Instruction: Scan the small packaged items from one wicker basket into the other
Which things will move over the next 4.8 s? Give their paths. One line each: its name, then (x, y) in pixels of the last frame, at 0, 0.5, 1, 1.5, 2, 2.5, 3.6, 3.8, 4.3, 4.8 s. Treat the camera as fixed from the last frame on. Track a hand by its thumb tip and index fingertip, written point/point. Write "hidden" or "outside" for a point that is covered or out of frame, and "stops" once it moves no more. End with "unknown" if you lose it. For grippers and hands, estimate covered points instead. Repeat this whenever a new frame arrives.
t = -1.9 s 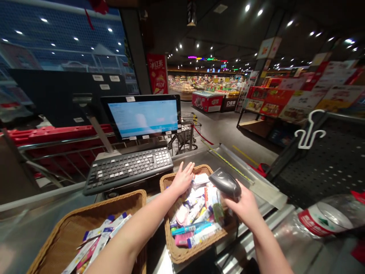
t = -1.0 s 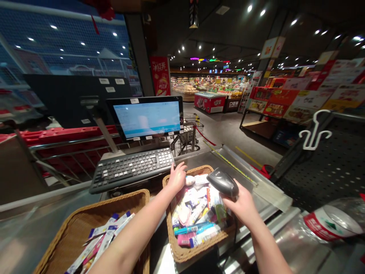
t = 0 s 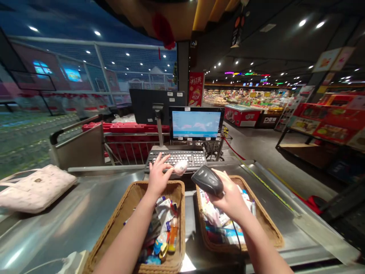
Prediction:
black handheld barcode scanner: (208, 180) (193, 186) (188, 191) (184, 192) (184, 192) (185, 194) (178, 195) (175, 197) (177, 198) (233, 188)
white egg-shaped item: (180, 167) (168, 171) (164, 173) (160, 174) (159, 173) (160, 174) (147, 195) (142, 206) (138, 220) (138, 220)
left hand: (172, 168)/(173, 173) (159, 172)/(161, 177) (153, 175)/(156, 179) (149, 177)/(152, 180) (149, 177)/(152, 180) (149, 178)/(152, 181) (137, 198)/(139, 202) (131, 207)/(134, 213) (132, 211)/(136, 210) (171, 190)/(170, 184)
right hand: (212, 195)/(205, 180) (198, 202)/(191, 188) (194, 204)/(187, 195) (191, 206)/(183, 198) (191, 206)/(183, 196) (192, 207)/(183, 198) (184, 209)/(174, 198) (181, 210)/(172, 201) (182, 211)/(174, 200) (233, 201)/(231, 193)

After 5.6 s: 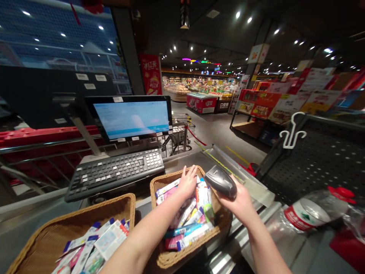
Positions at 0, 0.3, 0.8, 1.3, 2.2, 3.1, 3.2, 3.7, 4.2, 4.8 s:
black handheld barcode scanner: (221, 182) (219, 180) (209, 184) (212, 186) (209, 183) (157, 186) (148, 191) (125, 203) (115, 215) (110, 218)
white packet with red edge: (194, 190) (194, 190) (186, 197) (184, 196) (182, 191) (123, 182) (116, 184) (92, 192) (81, 200) (86, 228)
left hand: (195, 182)/(198, 180) (193, 185)/(194, 187) (175, 207)/(182, 181) (174, 200)/(179, 183) (177, 205)/(176, 182) (115, 198)/(110, 173) (108, 200)/(102, 175) (80, 212)/(72, 186) (65, 224)/(57, 195) (72, 257)/(66, 231)
right hand: (220, 194)/(217, 183) (219, 193)/(215, 185) (210, 197)/(206, 185) (212, 199)/(208, 185) (209, 197)/(205, 189) (162, 200)/(154, 186) (154, 204)/(145, 191) (131, 220)/(121, 202) (121, 230)/(109, 219) (118, 235)/(107, 223)

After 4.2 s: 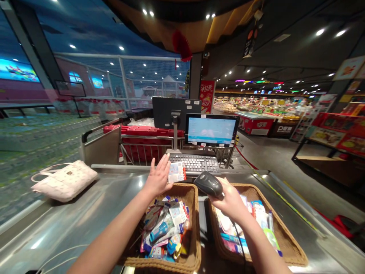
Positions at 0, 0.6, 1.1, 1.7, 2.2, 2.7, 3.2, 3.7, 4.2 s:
black handheld barcode scanner: (209, 185) (204, 187) (206, 187) (253, 188) (286, 194) (288, 190) (287, 189) (285, 188) (282, 187)
white packet with red edge: (177, 172) (170, 193) (166, 202) (163, 203) stops
slim white box with blue end: hidden hidden hidden hidden (229, 192) (229, 192) (235, 196) stops
left hand: (173, 181)/(172, 164) (167, 205)/(165, 188) (167, 207)/(164, 199) (205, 207)/(204, 199) (220, 192)/(220, 193) (224, 192)/(224, 193) (226, 195)/(225, 195) (228, 200)/(226, 196) (227, 196)/(227, 195)
right hand: (213, 196)/(206, 186) (209, 199)/(203, 188) (210, 200)/(204, 190) (251, 198)/(251, 195) (281, 203)/(280, 201) (286, 200)/(284, 197) (285, 198)/(283, 197) (283, 198)/(282, 196) (282, 197)/(280, 194)

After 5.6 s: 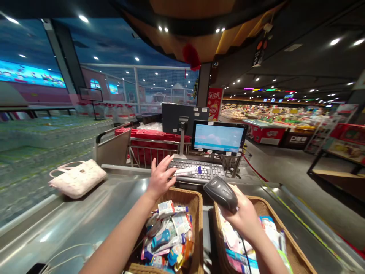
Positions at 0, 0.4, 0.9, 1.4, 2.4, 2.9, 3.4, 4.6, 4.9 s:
black handheld barcode scanner: (221, 193) (208, 195) (202, 200) (202, 204) (230, 202) (280, 205) (306, 214) (287, 205) (266, 196)
slim white box with blue end: (188, 171) (176, 171) (170, 174) (165, 192) (155, 213) stops
pale purple flat case: (249, 215) (249, 215) (249, 215) (249, 215) (249, 215) (249, 215) (249, 212) (235, 192) (217, 182)
left hand: (175, 175)/(177, 172) (162, 176)/(165, 173) (155, 180)/(158, 177) (151, 197)/(155, 195) (159, 195)/(159, 198) (221, 209)/(218, 197) (243, 219)/(241, 202) (229, 202)/(227, 184) (211, 190)/(211, 173)
right hand: (223, 205)/(217, 190) (213, 209)/(206, 193) (205, 214)/(199, 201) (206, 217)/(199, 204) (231, 214)/(227, 200) (278, 217)/(276, 208) (305, 227)/(300, 214) (284, 218)/(281, 205) (265, 209)/(261, 196)

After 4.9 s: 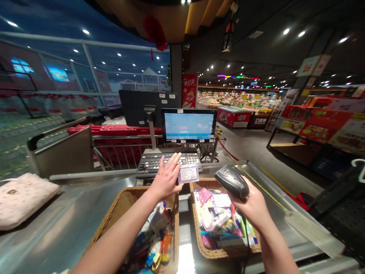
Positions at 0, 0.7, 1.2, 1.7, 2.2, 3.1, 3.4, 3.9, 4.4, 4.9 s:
black handheld barcode scanner: (232, 181) (191, 190) (185, 197) (186, 197) (185, 195) (194, 193) (225, 188) (251, 192) (252, 190) (249, 188)
pale purple flat case: (189, 174) (158, 166) (152, 166) (152, 167) (152, 179) (149, 206) stops
left hand: (183, 184)/(182, 167) (151, 178)/(151, 161) (144, 178)/(144, 161) (144, 179)/(144, 162) (145, 191)/(144, 176) (149, 208)/(148, 200) (178, 202)/(177, 193) (206, 203)/(202, 193) (208, 211)/(208, 196) (211, 207)/(204, 197)
right hand: (231, 194)/(228, 181) (195, 204)/(188, 189) (191, 211)/(182, 201) (192, 211)/(183, 201) (191, 209)/(182, 195) (198, 207)/(193, 196) (226, 201)/(224, 192) (252, 205)/(248, 196) (251, 200)/(248, 193) (249, 200)/(246, 192)

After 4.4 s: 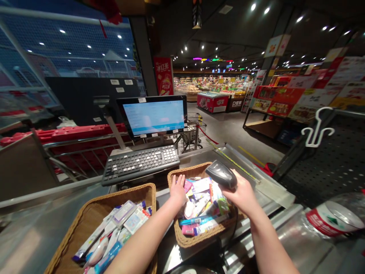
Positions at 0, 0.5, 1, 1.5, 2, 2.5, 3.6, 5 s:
black handheld barcode scanner: (221, 175) (219, 174) (219, 174) (219, 173) (222, 174) (212, 171) (157, 188) (144, 200)
pink flat packet: (188, 186) (188, 187) (194, 190) (200, 197) (198, 195) (178, 172) (124, 167) (110, 174)
left hand: (189, 200)/(188, 186) (191, 196)/(185, 188) (195, 192)/(193, 185) (193, 209)/(196, 189) (189, 201)/(190, 188) (166, 177)/(166, 167) (100, 182)/(98, 165) (80, 195)/(78, 176)
right hand: (221, 186)/(218, 179) (219, 186)/(216, 179) (220, 186)/(217, 179) (219, 185)/(217, 180) (222, 186)/(220, 180) (211, 184)/(210, 176) (161, 203)/(154, 186) (150, 216)/(142, 205)

